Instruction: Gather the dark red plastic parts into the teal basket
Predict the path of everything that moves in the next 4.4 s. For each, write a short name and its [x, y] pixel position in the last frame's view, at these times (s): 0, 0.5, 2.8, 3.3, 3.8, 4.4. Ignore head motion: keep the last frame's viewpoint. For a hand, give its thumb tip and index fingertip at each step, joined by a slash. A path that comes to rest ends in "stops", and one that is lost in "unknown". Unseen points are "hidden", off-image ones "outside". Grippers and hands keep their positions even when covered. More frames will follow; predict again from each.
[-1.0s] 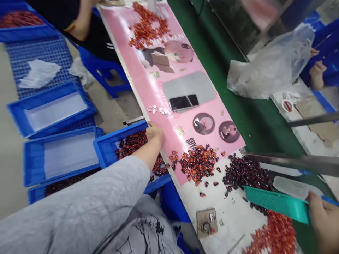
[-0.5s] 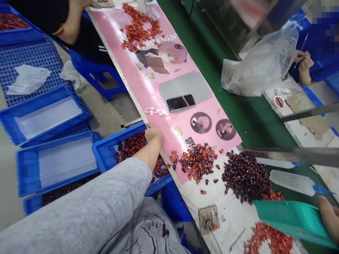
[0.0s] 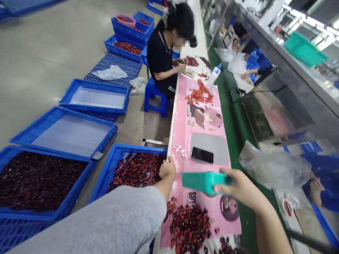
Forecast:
teal plastic basket: [207, 182] [192, 121] stops
pile of orange and dark red plastic parts: [190, 226] [190, 226] [213, 202] [212, 201] [213, 196] [215, 195]
left hand: [171, 159]/[168, 162] [168, 159]/[165, 164] [168, 155]/[163, 153] unknown
right hand: [211, 186]/[220, 183] [185, 144]/[187, 138] [196, 215]/[202, 209] [189, 220]/[209, 225] [202, 211]/[222, 214] [180, 192]/[188, 182]

